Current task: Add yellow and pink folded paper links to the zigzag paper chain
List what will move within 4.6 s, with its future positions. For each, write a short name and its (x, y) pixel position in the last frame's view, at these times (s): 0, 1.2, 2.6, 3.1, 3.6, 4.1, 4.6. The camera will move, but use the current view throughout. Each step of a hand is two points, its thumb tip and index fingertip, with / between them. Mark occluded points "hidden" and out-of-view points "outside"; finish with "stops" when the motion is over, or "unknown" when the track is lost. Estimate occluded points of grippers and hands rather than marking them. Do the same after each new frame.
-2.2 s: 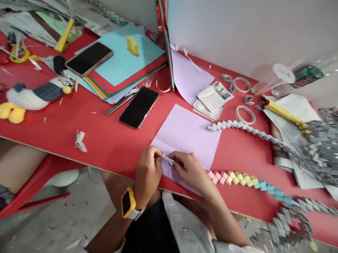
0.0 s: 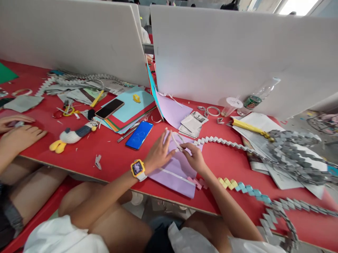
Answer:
thin white tape roll: (178, 141) (183, 145) (185, 145) (184, 143) (183, 141) (183, 142) (192, 140)
left hand: (174, 149)/(170, 131) (185, 154)/(191, 142) (187, 160)/(190, 138) (186, 158)/(193, 155) (184, 153)/(187, 154) (181, 151)/(182, 149) (181, 154)/(182, 154)
right hand: (182, 149)/(179, 147) (186, 153)/(182, 148) (190, 161)/(184, 151) (192, 160)/(185, 145) (186, 153)/(181, 153) (188, 151)/(183, 148) (196, 146)/(192, 146)

